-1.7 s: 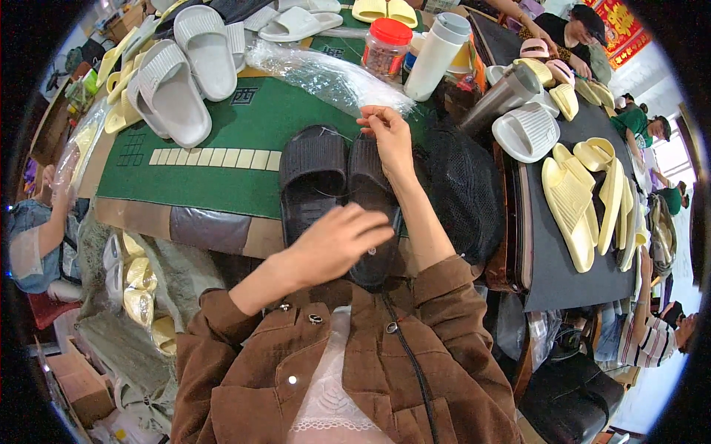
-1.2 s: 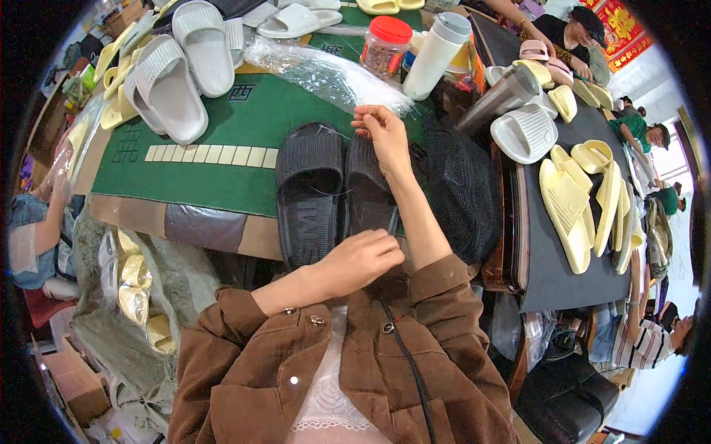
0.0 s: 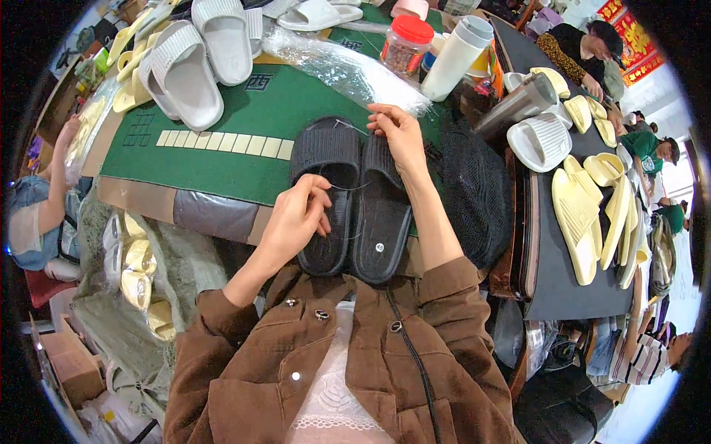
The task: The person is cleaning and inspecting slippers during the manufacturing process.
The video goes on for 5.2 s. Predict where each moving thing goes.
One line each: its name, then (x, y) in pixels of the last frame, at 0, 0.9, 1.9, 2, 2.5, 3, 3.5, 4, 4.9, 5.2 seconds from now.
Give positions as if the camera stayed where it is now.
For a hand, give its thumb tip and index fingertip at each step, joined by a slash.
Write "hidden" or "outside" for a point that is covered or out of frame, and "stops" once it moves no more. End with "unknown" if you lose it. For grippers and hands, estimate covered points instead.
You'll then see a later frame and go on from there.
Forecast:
black slipper: (328, 183) (324, 185) (319, 202) (319, 202) (319, 202) (319, 202) (319, 202) (319, 202) (321, 170) (319, 171)
thin clear plastic tie: (358, 186) (359, 188) (354, 192) (351, 191) (357, 190) (354, 188) (363, 117) (375, 112) hidden hidden
left hand: (320, 201)/(327, 190) (344, 171)/(339, 148) (344, 145)/(339, 132) (352, 110)/(349, 103) (369, 110)/(367, 111) (367, 116)/(366, 112) (359, 120)/(360, 117) (359, 115)/(365, 107) (344, 221)/(365, 191) (351, 223)/(371, 190)
right hand: (378, 114)/(369, 107) (358, 119)/(352, 116) (372, 103)/(370, 107) (369, 103)/(366, 107) (376, 115)/(371, 103) (373, 118)/(367, 109) (367, 113)/(359, 111) (410, 102)/(391, 96) (601, 222)/(606, 218) (601, 225)/(606, 220)

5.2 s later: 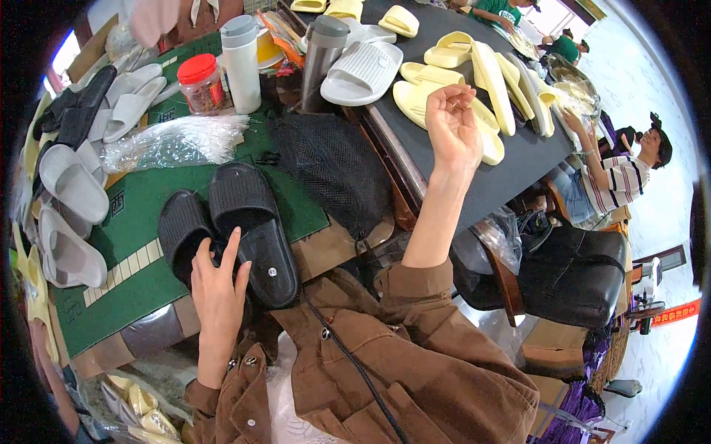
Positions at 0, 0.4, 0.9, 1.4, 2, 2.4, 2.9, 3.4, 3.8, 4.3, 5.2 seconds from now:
black slipper: (192, 244) (190, 246) (198, 249) (118, 297) (56, 341) (57, 329) (62, 339) stops
black slipper with size sticker: (253, 233) (253, 233) (250, 231) (155, 282) (65, 307) (62, 300) (65, 311) stops
yellow slipper: (420, 108) (420, 108) (446, 121) (449, 114) (447, 145) (415, 179) (241, 237) (208, 254) (204, 253) (202, 260) (164, 268)
yellow slipper with size sticker: (435, 78) (435, 78) (442, 83) (444, 79) (438, 97) (401, 109) (217, 176) (227, 206) (240, 215) (209, 246) (209, 246)
left hand: (243, 266)/(234, 231) (246, 257)/(230, 231) (247, 251)/(229, 230) (148, 303)/(143, 297) (61, 322)/(55, 320) (62, 313)/(48, 312) (112, 266)/(96, 244) (181, 258)/(161, 234) (194, 249)/(185, 222) (201, 247)/(192, 221) (214, 241)/(201, 211)
right hand: (471, 101)/(472, 94) (544, 114)/(531, 95) (460, 101)/(461, 92) (463, 100)/(461, 96) (462, 122)/(460, 114) (432, 145)/(428, 125) (250, 208)/(238, 187) (246, 215)/(231, 197) (276, 190)/(263, 172) (264, 130)/(250, 111) (236, 203)/(219, 201)

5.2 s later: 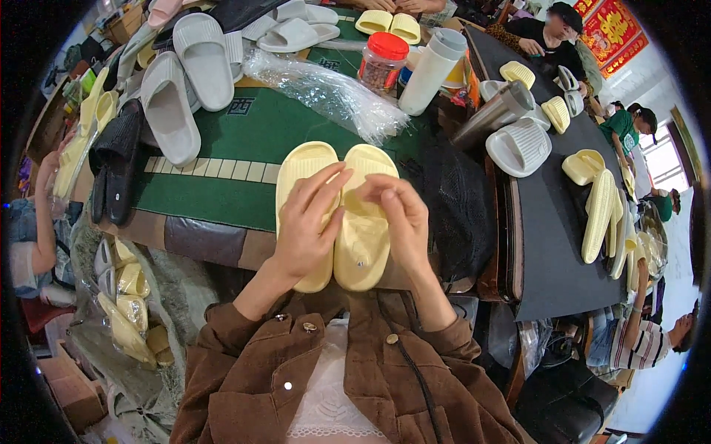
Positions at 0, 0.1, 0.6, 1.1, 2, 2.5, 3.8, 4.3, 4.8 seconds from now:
yellow slipper: (306, 205) (312, 220) stops
thin clear plastic tie: (361, 189) (356, 204) (386, 273) (361, 298) (338, 230) (352, 214) (342, 201) (345, 129) (349, 131)
left hand: (338, 207)/(349, 175) (346, 211)/(356, 184) (300, 230)/(304, 223) (317, 297)/(317, 293) (327, 233)/(322, 228) (338, 217)/(330, 215) (327, 158)/(325, 141) (335, 131)/(336, 133) (335, 132)/(338, 133)
right hand: (385, 191)/(368, 177) (385, 202)/(368, 187) (469, 213)/(463, 185) (390, 227)/(386, 223) (350, 224)/(360, 201) (406, 143)/(410, 129) (345, 134)/(341, 134) (360, 126)/(357, 118) (360, 133)/(358, 124)

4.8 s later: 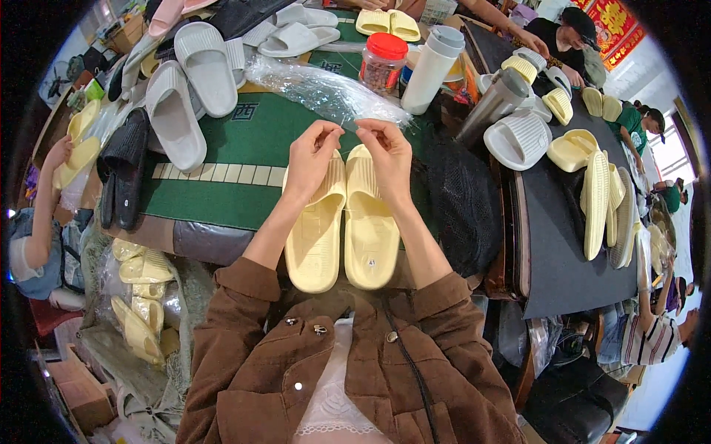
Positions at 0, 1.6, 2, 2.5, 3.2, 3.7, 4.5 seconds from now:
light grey slipper: (517, 139) (517, 139) (517, 139) (517, 139) (544, 127) (556, 102) (602, 50)
light grey slipper with size sticker: (537, 108) (537, 108) (537, 108) (537, 108) (537, 108) (532, 97) (552, 57)
left hand: (336, 134)/(339, 134) (341, 139)/(342, 135) (337, 141)/(339, 135) (336, 144)/(339, 138) (337, 146)/(339, 142) stops
right hand: (361, 134)/(359, 125) (377, 124)/(371, 122) (497, 150)/(487, 141) (551, 149)/(557, 141) (550, 128)/(556, 122) (569, 89)/(577, 105) (619, 65)/(620, 74)

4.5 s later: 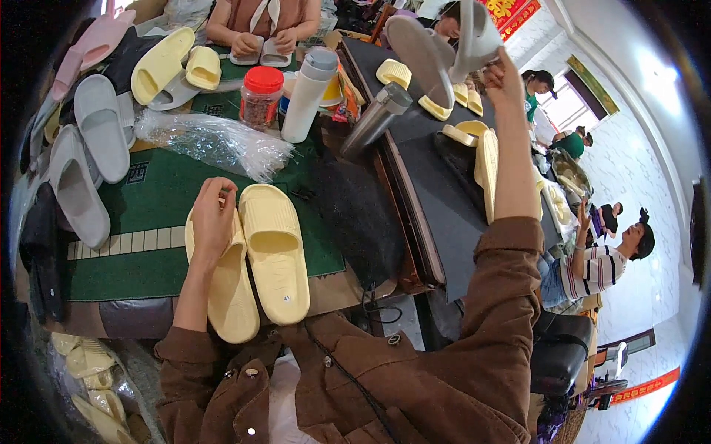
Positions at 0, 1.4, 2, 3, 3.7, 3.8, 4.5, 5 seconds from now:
yellow slipper: (228, 275) (228, 275) (220, 265) (24, 251) (56, 273) stops
yellow slipper with size sticker: (273, 253) (273, 253) (274, 253) (51, 222) (65, 209) stops
light grey slipper: (475, 39) (426, 248) (442, 241) (449, 229) (238, 241) (220, 246) (218, 262) (219, 263)
light grey slipper with size sticker: (422, 58) (478, 225) (462, 204) (461, 190) (271, 194) (267, 210) (270, 243) (270, 243)
left hand: (228, 195)/(229, 190) (222, 194)/(224, 189) (234, 268)/(232, 251) (39, 244)/(36, 233) (111, 254)/(100, 227) (139, 244)/(131, 215) (239, 218)/(238, 188) (239, 226)/(240, 196)
right hand: (495, 48)/(496, 55) (454, 238)/(446, 229) (479, 239)/(485, 227) (471, 218)/(472, 200) (259, 204)/(258, 194) (244, 219)/(249, 200) (312, 135)/(295, 131) (324, 106)/(317, 103)

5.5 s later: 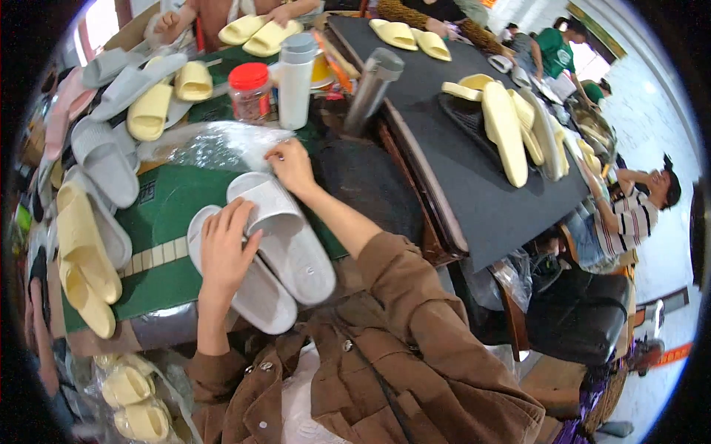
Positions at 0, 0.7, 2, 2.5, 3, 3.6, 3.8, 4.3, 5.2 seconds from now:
light grey slipper with size sticker: (283, 236) (283, 236) (283, 236) (283, 236) (278, 233) (276, 253) stops
thin clear plastic tie: hidden (275, 149) (342, 317) (272, 271) (270, 258) (273, 244) (278, 233) (263, 225) (266, 229)
left hand: (255, 234)/(248, 206) (255, 229)/(251, 204) (278, 331)/(282, 322) (251, 296)/(249, 281) (289, 261)/(241, 233) (272, 246)/(254, 249) (279, 251)/(262, 257) (285, 252)/(264, 259) (289, 254)/(265, 254)
right hand: (271, 158)/(268, 158) (281, 153)/(278, 148) (326, 224)/(318, 223) (283, 245)/(278, 228) (261, 226)/(259, 220) (274, 237)/(268, 229) (277, 176)/(273, 169) (243, 181)/(238, 178) (236, 184)/(232, 182)

